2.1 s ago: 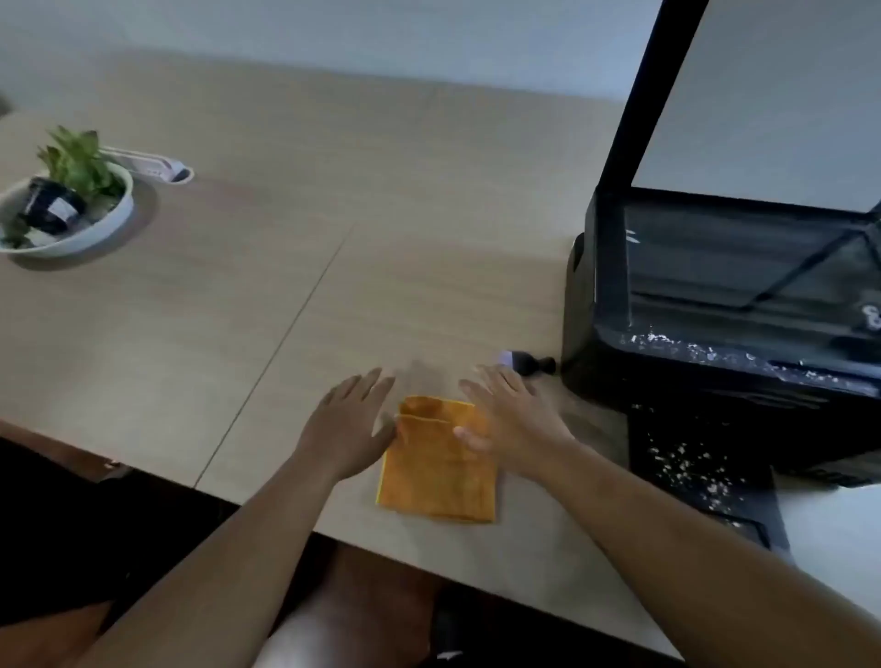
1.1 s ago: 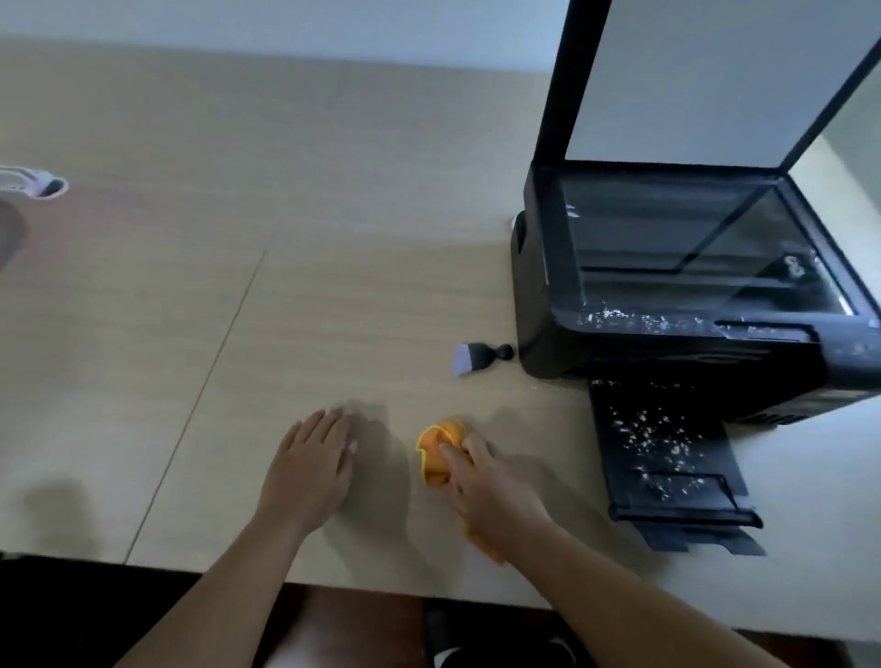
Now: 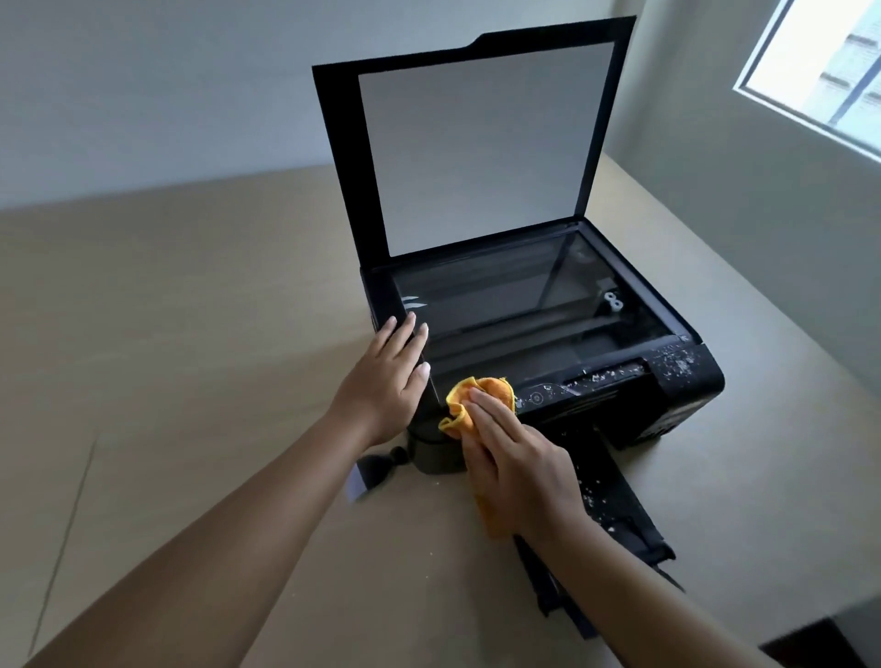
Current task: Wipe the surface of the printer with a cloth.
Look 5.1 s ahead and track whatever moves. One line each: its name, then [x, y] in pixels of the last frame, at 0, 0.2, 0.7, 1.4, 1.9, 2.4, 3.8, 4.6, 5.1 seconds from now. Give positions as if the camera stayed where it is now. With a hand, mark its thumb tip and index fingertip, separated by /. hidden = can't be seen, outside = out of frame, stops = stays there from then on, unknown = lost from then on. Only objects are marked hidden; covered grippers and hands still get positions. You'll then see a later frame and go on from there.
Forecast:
orange cloth: [476, 413] [462, 419] [502, 411] [458, 421] [476, 418] [459, 422] [463, 405] [505, 392] [445, 431]
left hand: [423, 361]/[422, 322] [427, 365]/[427, 320] [437, 364]/[441, 316] stops
right hand: [467, 435]/[465, 404] [448, 443]/[450, 410] [492, 433]/[495, 395] [442, 439]/[446, 412] [471, 441]/[467, 405] [446, 448]/[444, 413] [438, 447]/[452, 399] [493, 415]/[492, 392] [443, 453]/[443, 411]

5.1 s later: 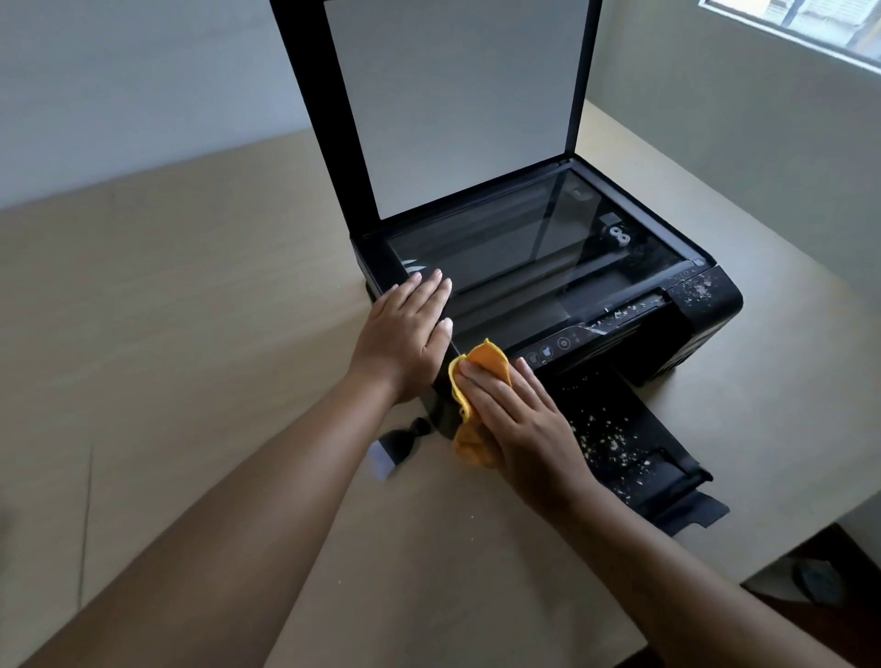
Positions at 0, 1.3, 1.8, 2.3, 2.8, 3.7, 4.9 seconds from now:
orange cloth: [476, 388] [574, 347] [591, 361] [579, 334] [570, 336] [609, 335] [626, 334]
left hand: [446, 318]/[447, 277] [465, 304]/[437, 269] [474, 305]/[440, 269] [476, 302]/[444, 269] [479, 303]/[441, 272] [561, 371]/[513, 287] [556, 368]/[507, 291]
right hand: [474, 413]/[467, 370] [565, 370]/[556, 328] [590, 366]/[578, 316] [564, 357]/[561, 301] [560, 362]/[553, 328] [604, 359]/[595, 324] [605, 357]/[604, 322]

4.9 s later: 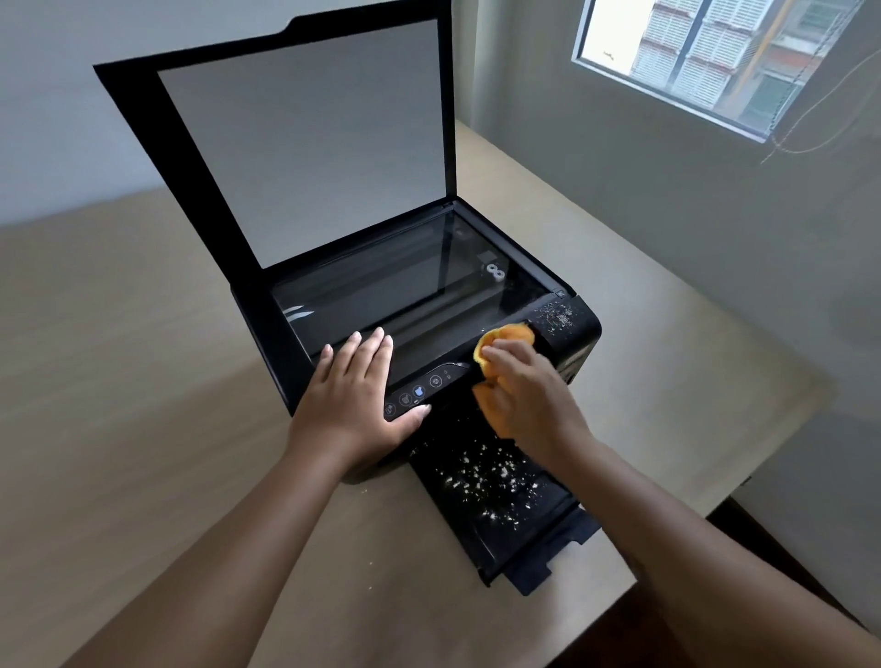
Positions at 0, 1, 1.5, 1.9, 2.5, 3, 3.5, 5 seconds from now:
orange cloth: [498, 365] [480, 370] [466, 376] [460, 387] [489, 368] [457, 378] [451, 380] [477, 380]
right hand: [481, 389]/[478, 355] [477, 392]/[461, 359] [454, 382]/[433, 360] [466, 388]/[433, 367] [482, 396]/[465, 345] [442, 402]/[423, 365] [437, 411]/[415, 377] [470, 405]/[447, 360]

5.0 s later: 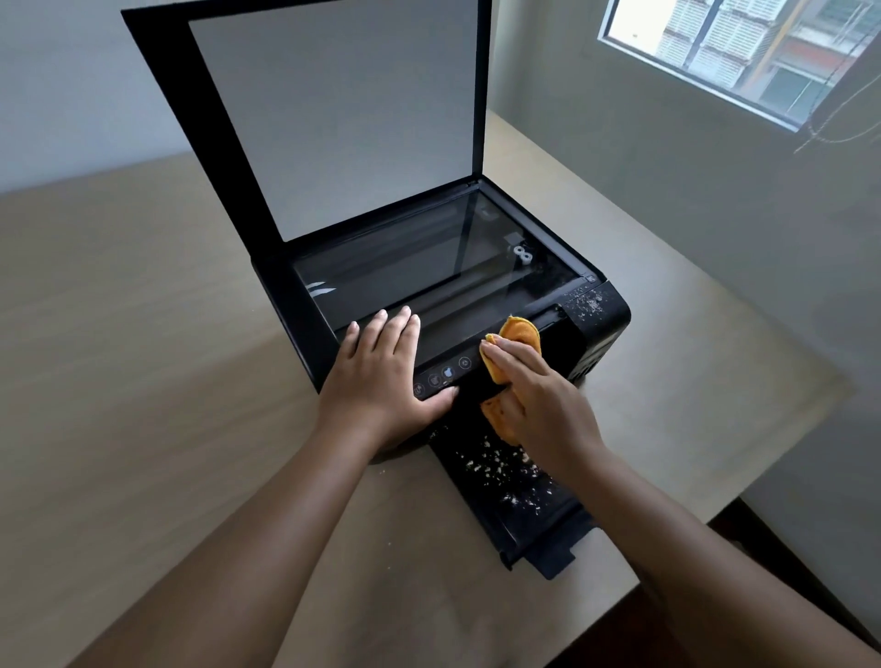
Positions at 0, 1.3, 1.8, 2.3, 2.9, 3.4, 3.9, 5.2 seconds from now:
orange cloth: [509, 364] [531, 317] [551, 324] [552, 327] [489, 359] [463, 377] [502, 370] [521, 373]
left hand: [457, 386]/[413, 310] [456, 386]/[413, 311] [455, 386]/[415, 313] [458, 386]/[416, 313] [425, 406]/[364, 319] [418, 413]/[360, 321] [416, 413]/[358, 324] [477, 378]/[410, 298]
right hand: [502, 388]/[477, 342] [542, 349]/[541, 318] [551, 317]/[556, 314] [552, 319]/[551, 309] [485, 348]/[478, 340] [470, 387]/[438, 357] [516, 389]/[481, 343] [514, 359]/[508, 354]

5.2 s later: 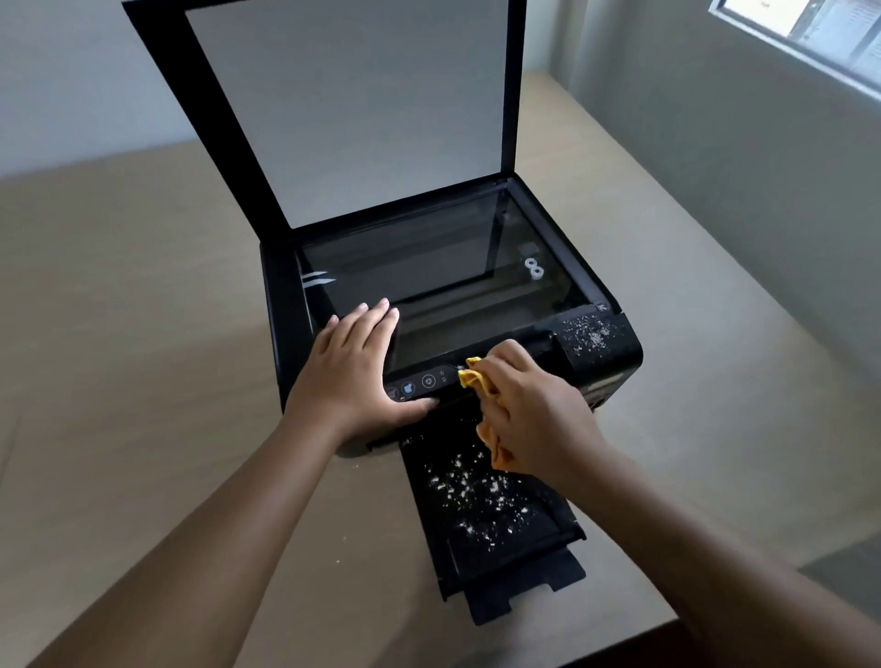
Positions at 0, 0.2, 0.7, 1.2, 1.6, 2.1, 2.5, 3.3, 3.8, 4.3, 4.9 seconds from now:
orange cloth: [485, 402] [526, 375] [484, 397] [559, 337] [540, 353] [556, 324] [555, 323] [557, 339] [553, 333] [550, 331] [542, 334]
right hand: [479, 386]/[476, 379] [525, 368]/[527, 364] [471, 379]/[483, 381] [563, 329]/[568, 300] [560, 379]/[541, 340] [556, 358]/[550, 328] [552, 356]/[546, 330] [555, 359]/[549, 341] [564, 354]/[549, 336] [554, 352]/[547, 336] [542, 349]/[541, 326]

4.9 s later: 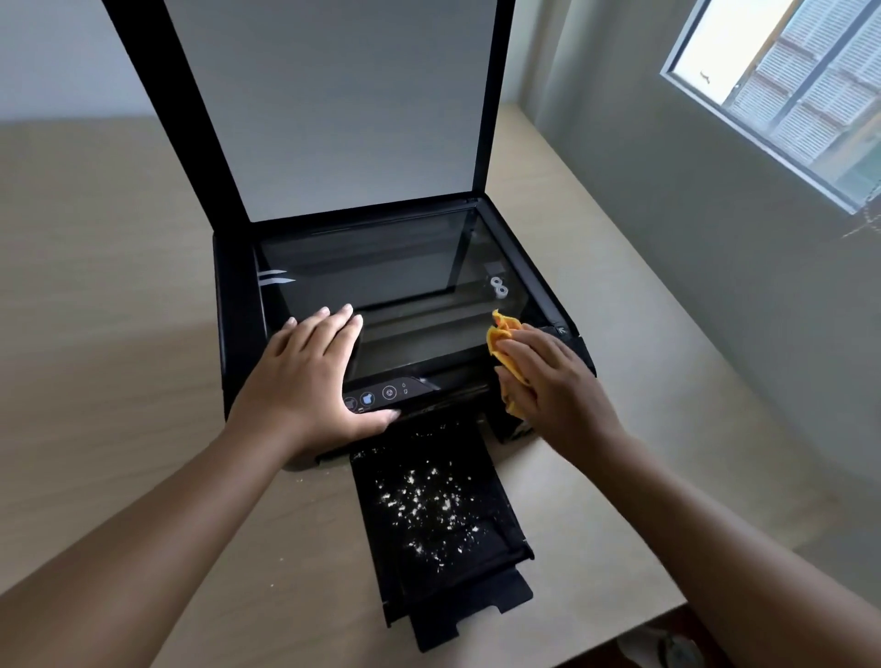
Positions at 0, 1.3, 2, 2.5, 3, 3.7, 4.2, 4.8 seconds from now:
orange cloth: [505, 350] [538, 336] [562, 370] [518, 352] [523, 363] [549, 365] [563, 377] [551, 362]
right hand: [504, 365]/[504, 343] [534, 367]/[530, 339] [561, 341]/[559, 345] [519, 372]/[515, 354] [516, 373]/[512, 358] [544, 364]/[543, 337] [546, 382]/[553, 349] [539, 371]/[547, 331]

